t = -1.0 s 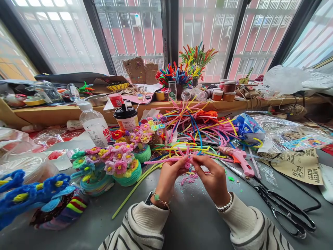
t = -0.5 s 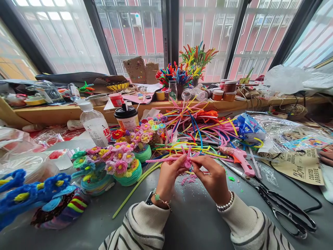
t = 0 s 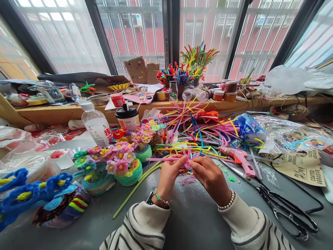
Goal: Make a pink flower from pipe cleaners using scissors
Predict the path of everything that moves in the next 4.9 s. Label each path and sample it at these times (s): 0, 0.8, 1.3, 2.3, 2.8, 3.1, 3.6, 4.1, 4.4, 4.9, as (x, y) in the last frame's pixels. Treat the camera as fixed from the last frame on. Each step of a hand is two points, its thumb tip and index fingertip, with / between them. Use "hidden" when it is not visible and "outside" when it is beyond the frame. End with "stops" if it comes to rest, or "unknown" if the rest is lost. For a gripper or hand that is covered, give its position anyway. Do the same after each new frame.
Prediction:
right hand: (193, 168)/(187, 164) (196, 162)/(193, 162) (198, 159)/(196, 163) (193, 159)/(192, 166) (192, 161)/(193, 167) (194, 162)/(191, 165) (195, 164)/(191, 161) (193, 166)/(190, 166) (192, 163)/(193, 166) (195, 161)/(194, 162)

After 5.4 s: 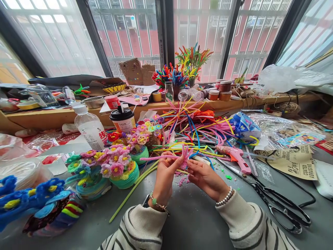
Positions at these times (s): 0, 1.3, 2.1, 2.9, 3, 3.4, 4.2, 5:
pink pipe cleaner flower: (184, 160) (188, 160) (188, 160) (195, 169) (192, 164) (189, 162) (188, 161) (186, 159)
left hand: (184, 157)/(178, 157) (189, 160)/(188, 162) (189, 161)/(189, 163) (200, 170)/(198, 179) (193, 164)/(194, 171) (190, 161)/(189, 162) (186, 159)/(189, 160) (187, 160)/(188, 161)
right hand: (187, 163)/(186, 164) (191, 159)/(190, 162) (195, 161)/(192, 160) (198, 156)/(198, 162) (200, 154)/(198, 155) (197, 159)/(196, 157) (196, 160)/(191, 158) (195, 164)/(186, 163)

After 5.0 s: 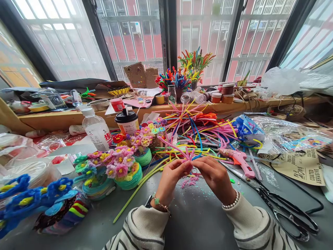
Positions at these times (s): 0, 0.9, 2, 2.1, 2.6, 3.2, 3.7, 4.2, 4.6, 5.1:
pink pipe cleaner flower: (189, 161) (189, 164) (188, 162) (189, 163) (188, 162) (190, 164) (190, 165) (189, 163) (192, 165) (195, 167)
left hand: (189, 163)/(191, 163) (189, 162)/(189, 166) (189, 161)/(188, 164) (188, 161)/(188, 166) (191, 163)/(191, 165) (189, 164)/(190, 163) (190, 164)/(190, 165) (192, 165)/(191, 167) (190, 168)/(194, 169) (191, 170)/(195, 171)
right hand: (197, 167)/(188, 165) (197, 167)/(192, 164) (193, 163)/(192, 166) (194, 162)/(194, 167) (194, 162)/(195, 166) (194, 161)/(191, 166) (198, 167)/(190, 164) (195, 166)/(191, 167) (193, 167)/(192, 171) (194, 169)/(194, 172)

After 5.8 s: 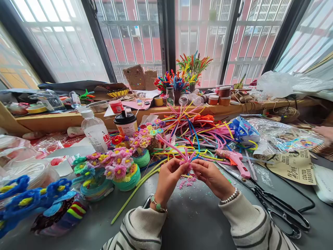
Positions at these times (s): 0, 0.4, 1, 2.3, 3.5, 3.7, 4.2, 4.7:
pink pipe cleaner flower: (188, 165) (189, 167) (190, 165) (187, 167) (194, 182) (196, 186) (197, 185) (190, 166)
left hand: (189, 164)/(188, 167) (189, 166)/(188, 170) (192, 165)/(188, 170) (192, 167)/(190, 165) (200, 181)/(195, 187) (200, 184)/(195, 191) (202, 187)/(195, 191) (192, 166)/(194, 170)
right hand: (192, 164)/(190, 167) (191, 167)/(187, 172) (194, 163)/(191, 167) (192, 162)/(191, 169) (195, 160)/(195, 159) (196, 161)/(199, 168) (200, 156)/(201, 159) (205, 152)/(205, 151)

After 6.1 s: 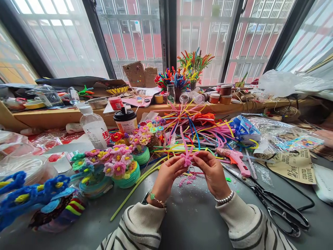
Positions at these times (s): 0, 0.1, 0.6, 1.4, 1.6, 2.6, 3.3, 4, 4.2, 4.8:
left hand: (185, 160)/(186, 158) (185, 160)/(186, 158) (187, 160)/(187, 159) (186, 161)/(187, 160) (186, 160)/(187, 160) (186, 162)/(185, 164) (186, 162)/(186, 165) (186, 158)/(184, 160) stops
right hand: (196, 158)/(197, 155) (195, 159)/(195, 154) (195, 163)/(191, 160) (194, 165)/(187, 159) (195, 161)/(192, 156) (194, 165)/(187, 160) (195, 167)/(186, 163) (194, 163)/(188, 159) (193, 163)/(189, 163) (193, 165)/(189, 164)

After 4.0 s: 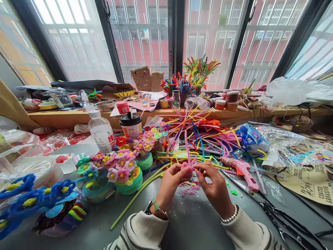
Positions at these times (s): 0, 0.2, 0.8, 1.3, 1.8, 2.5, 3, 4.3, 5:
left hand: (190, 167)/(188, 169) (190, 169)/(189, 170) (189, 167)/(190, 171) (190, 169)/(191, 172) (193, 172)/(191, 172) (191, 171)/(191, 174) (190, 170)/(189, 174) (194, 174)/(194, 175) (193, 171)/(192, 173)
right hand: (198, 173)/(193, 169) (197, 173)/(193, 172) (197, 175)/(193, 174) (195, 172)/(194, 174) (196, 171)/(193, 172) (200, 175)/(191, 171) (195, 176)/(191, 171) (197, 174)/(197, 178) (195, 173)/(193, 176)

